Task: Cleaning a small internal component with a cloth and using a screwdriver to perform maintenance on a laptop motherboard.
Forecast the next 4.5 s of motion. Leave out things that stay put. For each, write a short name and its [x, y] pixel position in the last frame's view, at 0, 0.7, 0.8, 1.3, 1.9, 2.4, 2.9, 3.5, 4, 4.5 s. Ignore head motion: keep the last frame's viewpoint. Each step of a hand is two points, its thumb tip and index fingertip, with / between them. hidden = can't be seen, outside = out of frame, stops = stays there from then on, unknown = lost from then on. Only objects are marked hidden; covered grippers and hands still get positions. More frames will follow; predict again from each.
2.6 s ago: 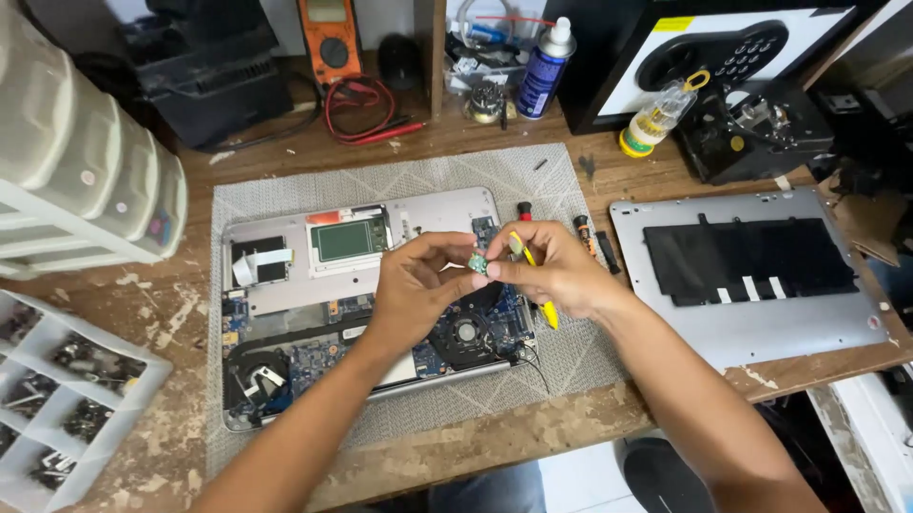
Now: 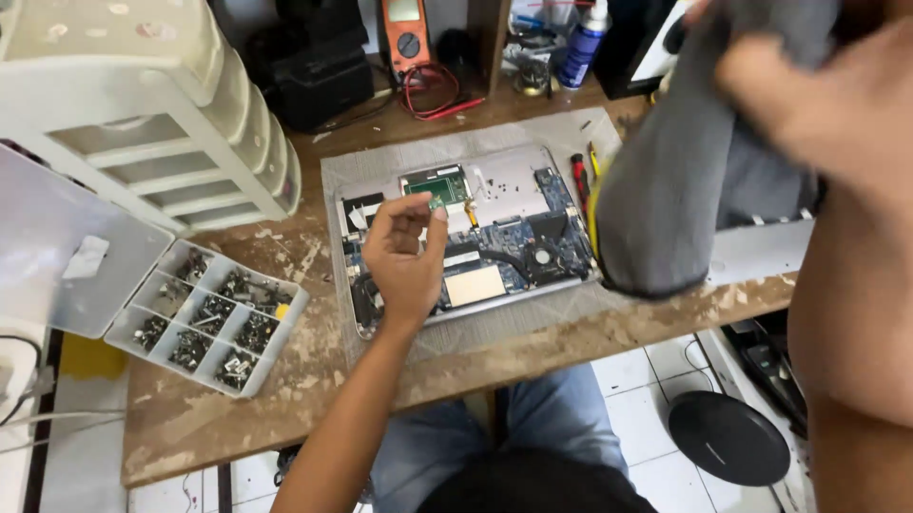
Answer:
small green circuit board: [437, 205] [461, 294] [464, 292] [468, 300] [470, 301] [474, 304] [476, 315] [468, 305] [474, 313] [474, 314]
gray and yellow cloth: [685, 164] [560, 324] [559, 323] [559, 323] [558, 324] [559, 325] [558, 327] stops
left hand: [440, 211]/[432, 197] [466, 302]/[461, 278] [469, 307]/[459, 277] [476, 314]/[465, 281] [475, 311]/[466, 292] [483, 318]/[466, 291] [480, 318]/[463, 295] [466, 307]/[463, 300] [475, 315]/[468, 307] [474, 314]/[469, 306]
right hand: [748, 35]/[703, 15] [483, 310]/[474, 297] [479, 307]/[468, 298] [480, 303]/[469, 290] [476, 309]/[470, 303] [482, 310]/[477, 308] [482, 312]/[475, 308] [499, 305]/[495, 304] [497, 296]/[491, 294] [480, 310]/[475, 308]

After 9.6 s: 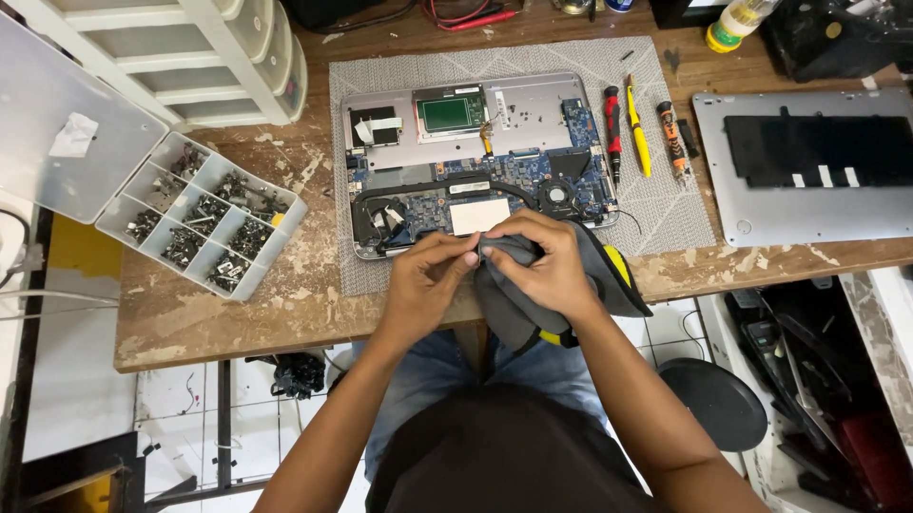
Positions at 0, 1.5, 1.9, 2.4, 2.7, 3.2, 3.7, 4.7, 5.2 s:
right hand: [486, 247]/[484, 238] [490, 262]/[487, 260] [486, 258]/[487, 253] [486, 267]/[484, 264] [483, 268]/[483, 264] [485, 253]/[484, 251] [481, 265]/[480, 262] [483, 263]/[484, 259] [484, 248]/[483, 244]

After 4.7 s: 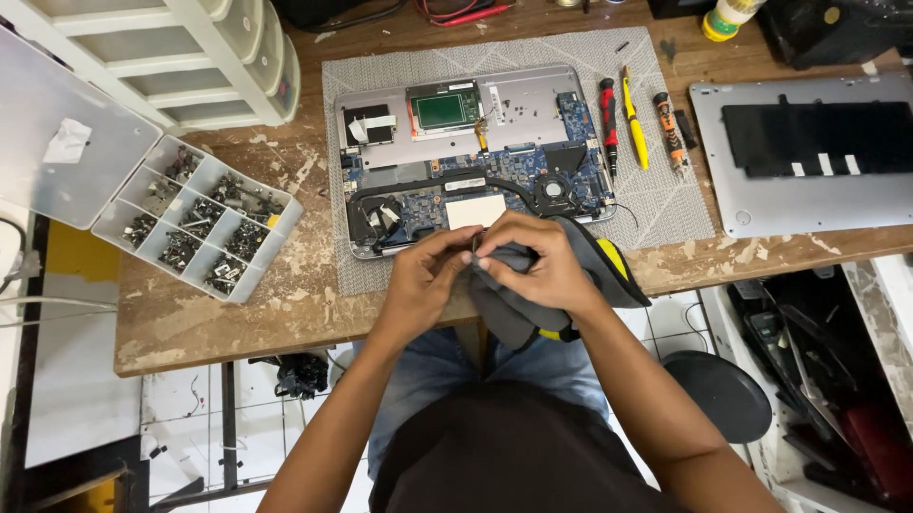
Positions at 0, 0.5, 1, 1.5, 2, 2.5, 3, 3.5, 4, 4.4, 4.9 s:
small green circuit board: [474, 245] [472, 245] [472, 248] [471, 252] [473, 252] [473, 253] [473, 247] [471, 243] [461, 234] [458, 254] [454, 277]
left hand: [472, 254]/[478, 232] [472, 253]/[478, 230] [472, 255]/[479, 230] [472, 256]/[481, 233] [475, 259]/[482, 234] [474, 258]/[481, 231] [469, 253]/[479, 228] [474, 261]/[474, 219] [449, 237]/[466, 222] [470, 241]/[476, 222] [437, 238]/[445, 224]
right hand: [478, 259]/[479, 255] [479, 244]/[478, 240] [478, 255]/[477, 250] [477, 261]/[475, 257] [479, 248]/[480, 242] [475, 254]/[475, 249] [477, 239]/[475, 235] [481, 227]/[480, 224] [480, 229]/[480, 224] [479, 242]/[481, 231] [496, 223]/[497, 225]

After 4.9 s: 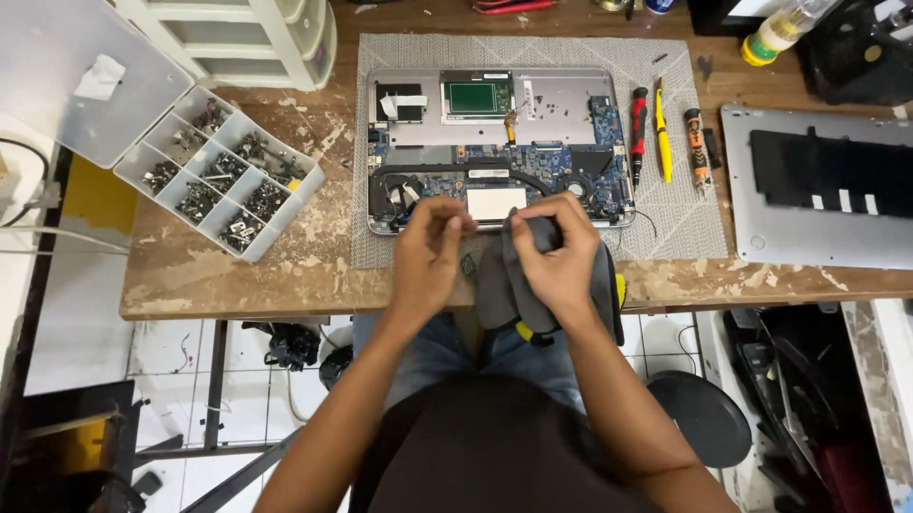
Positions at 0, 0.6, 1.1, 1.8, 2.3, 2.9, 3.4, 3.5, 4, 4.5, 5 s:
small green circuit board: [468, 264] [471, 267] [472, 235] [487, 231] [482, 228] [478, 232] [487, 240] [489, 242] [488, 242] [469, 236] [480, 237]
left hand: [456, 222]/[467, 209] [470, 287]/[479, 244] [474, 243]/[459, 198] [495, 244]/[488, 219] [480, 233]/[477, 213] [479, 234]/[476, 214] [487, 246]/[484, 223] [487, 247]/[484, 225] [487, 248]/[483, 227] [469, 238]/[468, 205] [485, 243]/[472, 223]
right hand: [518, 215]/[519, 217] [534, 219]/[540, 219] [507, 238]/[513, 226] [494, 232]/[497, 219] [498, 237]/[496, 234] [499, 247]/[500, 245] [498, 241]/[497, 240] [504, 237]/[501, 235] [506, 236]/[502, 235] [511, 239]/[514, 240] [498, 243]/[499, 240]

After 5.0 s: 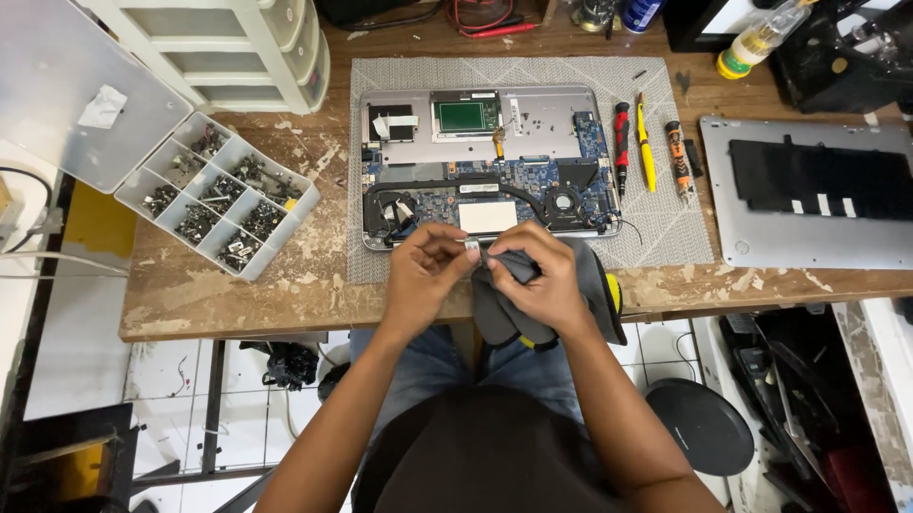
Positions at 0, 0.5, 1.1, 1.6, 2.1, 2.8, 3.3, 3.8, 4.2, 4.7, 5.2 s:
left hand: [477, 255]/[464, 237] [479, 256]/[470, 241] [480, 261]/[474, 245] [484, 264]/[477, 248] [485, 263]/[478, 246] [477, 252]/[470, 233] [484, 265]/[480, 243] [465, 248]/[454, 215] [462, 252]/[445, 219] [479, 262]/[469, 239] [476, 257]/[466, 234]
right hand: [489, 255]/[490, 252] [483, 261]/[484, 259] [484, 265]/[485, 263] [494, 250]/[491, 250] [493, 248]/[492, 248] [487, 260]/[484, 258] [505, 237]/[505, 235] [497, 249]/[497, 246] [480, 264]/[477, 260] [486, 259]/[483, 257] [491, 257]/[490, 254]

